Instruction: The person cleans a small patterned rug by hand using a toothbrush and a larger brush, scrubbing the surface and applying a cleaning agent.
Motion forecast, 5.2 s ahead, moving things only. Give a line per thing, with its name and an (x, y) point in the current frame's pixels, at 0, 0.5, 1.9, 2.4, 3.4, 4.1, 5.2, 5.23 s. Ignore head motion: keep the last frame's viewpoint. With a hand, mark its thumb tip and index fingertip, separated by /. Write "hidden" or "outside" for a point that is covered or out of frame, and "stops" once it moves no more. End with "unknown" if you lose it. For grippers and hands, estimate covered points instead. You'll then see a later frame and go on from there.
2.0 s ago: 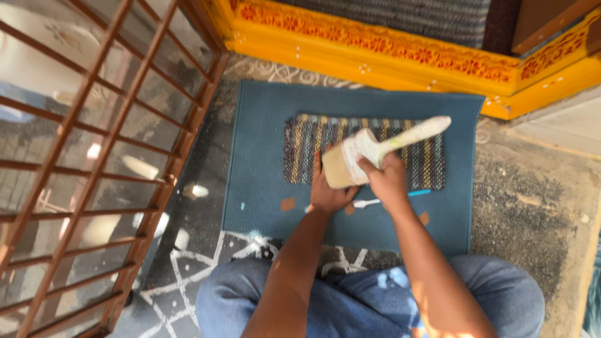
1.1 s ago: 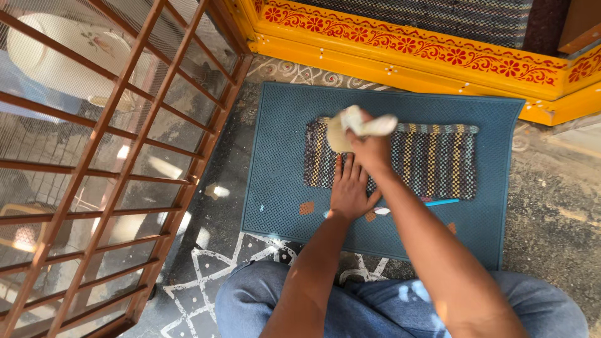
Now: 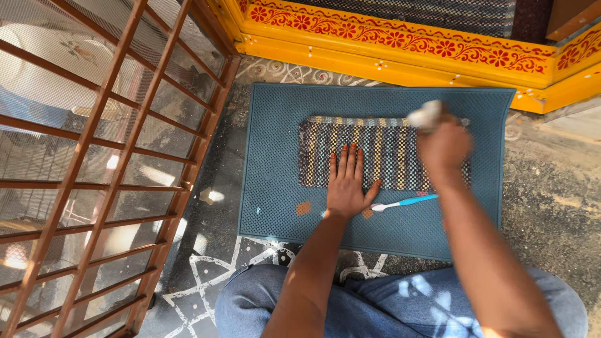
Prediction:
large white-handled paintbrush: (428, 115) (393, 125) (458, 149) (349, 170) (417, 146) (441, 170) (432, 132) (423, 132)
left hand: (379, 180)/(356, 150) (379, 180)/(356, 150) (379, 182)/(357, 152) (373, 183)/(366, 158) (378, 181)/(357, 151) stops
right hand: (421, 127)/(436, 118) (382, 127)/(392, 110) (440, 163)/(458, 151) (344, 173)/(346, 153) (406, 142)/(422, 134) (432, 170)/(443, 164) (424, 138)/(439, 120) (414, 140)/(429, 120)

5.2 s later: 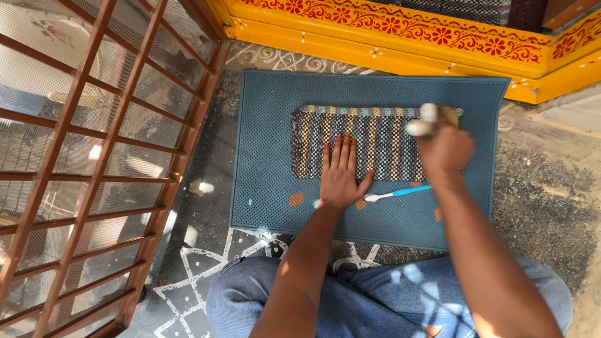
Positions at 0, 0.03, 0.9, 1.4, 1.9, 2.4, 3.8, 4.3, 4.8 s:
large white-handled paintbrush: (428, 120) (419, 120) (296, 149) (427, 135) (393, 164) (423, 152) (444, 153) (421, 133) (431, 130)
small striped woven rug: (377, 144) (377, 144) (377, 144) (377, 144) (377, 144) (382, 149) (372, 148) (361, 173) (352, 153)
left hand: (372, 171)/(350, 141) (372, 171)/(350, 141) (369, 172)/(351, 141) (379, 177)/(353, 140) (384, 184)/(366, 145) (358, 179)/(364, 159) (349, 167)/(360, 162) (377, 177)/(351, 136) (346, 134)/(337, 123)
right hand: (420, 127)/(436, 108) (410, 129)/(426, 107) (290, 161)/(291, 143) (420, 134)/(431, 132) (388, 167)/(400, 149) (418, 141)/(424, 141) (452, 141)/(447, 147) (409, 135)/(421, 126) (417, 128)/(428, 118)

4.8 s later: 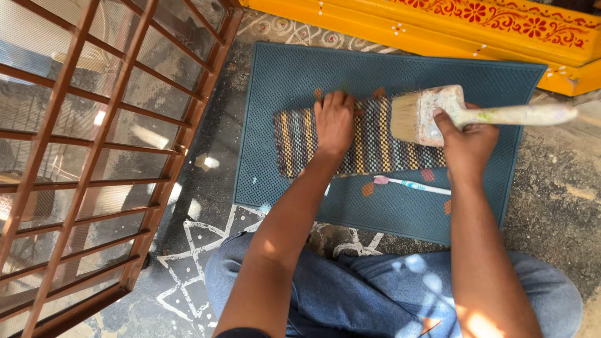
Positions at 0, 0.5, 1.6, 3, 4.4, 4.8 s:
large white-handled paintbrush: (453, 115) (461, 123) (396, 136) (338, 110) (308, 143) (327, 126)
small striped woven rug: (364, 135) (367, 133) (370, 135) (389, 138) (380, 138) (380, 138)
left hand: (360, 114)/(352, 102) (369, 139)/(356, 111) (390, 175)/(401, 156) (409, 183)/(402, 137) (394, 171)/(388, 130) (393, 166)/(390, 130)
right hand: (437, 113)/(451, 102) (440, 129)/(457, 122) (393, 141)/(412, 122) (333, 125)/(343, 113) (317, 150)/(306, 138) (319, 138)/(332, 126)

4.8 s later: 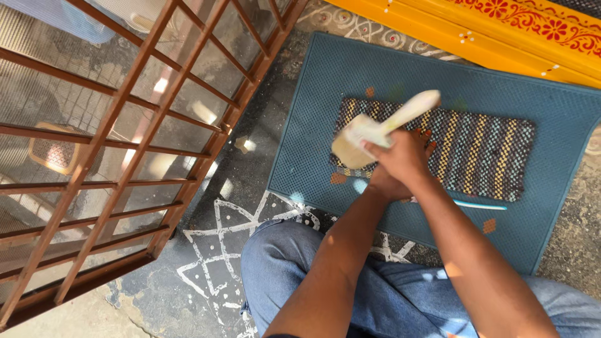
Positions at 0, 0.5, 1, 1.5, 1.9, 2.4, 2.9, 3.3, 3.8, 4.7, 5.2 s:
large white-handled paintbrush: (373, 133) (398, 125) (424, 118) (447, 122) (463, 125) (434, 156) (543, 165) (437, 161) (488, 135) (442, 115) (396, 126)
left hand: (429, 183)/(430, 147) (426, 185)/(424, 153) (432, 187)/(426, 150) (437, 184)/(429, 147) (437, 188)/(426, 148) (438, 194)/(429, 151) (438, 196)/(426, 146) (432, 196)/(428, 153) (437, 195)/(424, 143) (433, 190)/(425, 147) (432, 189)/(424, 149)
right hand: (364, 144)/(377, 135) (392, 140)/(411, 114) (411, 125)/(424, 116) (442, 136)/(458, 121) (451, 134)/(465, 127) (425, 165)/(441, 158) (519, 174)/(538, 178) (420, 171)/(431, 163) (469, 139)/(478, 129) (431, 127)/(445, 119) (390, 131)/(398, 130)

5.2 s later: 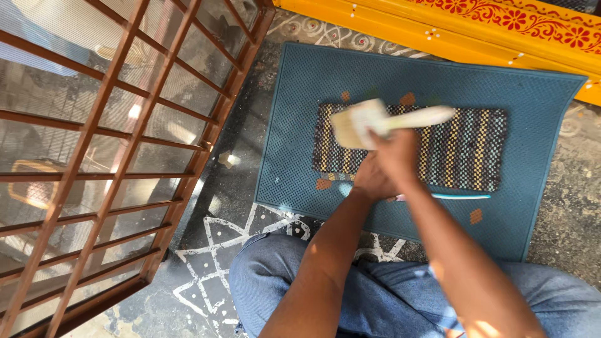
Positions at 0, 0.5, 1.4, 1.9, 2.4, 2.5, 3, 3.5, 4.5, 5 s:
large white-handled paintbrush: (376, 123) (421, 72) (530, 90) (310, 65) (318, 82) (297, 112) (364, 95) (586, 89) (557, 97) (440, 94)
left hand: (419, 182)/(409, 142) (418, 185)/(408, 140) (422, 188)/(403, 140) (422, 182)/(405, 133) (414, 171)/(411, 133) (420, 179)/(409, 135) (418, 182)/(408, 138) (423, 189)/(406, 141) stops
right hand: (370, 129)/(379, 126) (408, 92)/(424, 91) (515, 101)/(534, 93) (302, 81)/(312, 76) (320, 91)/(316, 79) (301, 131)/(294, 118) (358, 100)/(367, 99) (560, 113)/(568, 112) (545, 111)/(565, 106) (432, 98)/(454, 88)

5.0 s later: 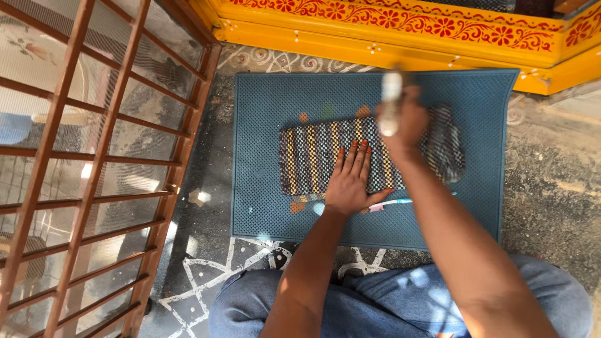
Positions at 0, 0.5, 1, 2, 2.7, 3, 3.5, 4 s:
large white-handled paintbrush: (392, 99) (400, 92) (433, 98) (399, 137) (515, 196) (538, 118) (425, 130) (468, 121)
small striped woven rug: (370, 154) (370, 154) (370, 154) (374, 145) stops
left hand: (390, 191)/(365, 149) (390, 191)/(365, 148) (391, 191)/(365, 146) (385, 187)/(372, 135) (389, 183)/(376, 137) (391, 182)/(376, 136) (388, 183)/(371, 140) (384, 188)/(369, 147)
right hand: (385, 104)/(403, 92) (387, 100)/(400, 92) (424, 104)/(443, 91) (391, 146)/(398, 128) (515, 209)/(494, 188) (521, 142)/(531, 128) (422, 143)/(425, 129) (453, 132)/(468, 129)

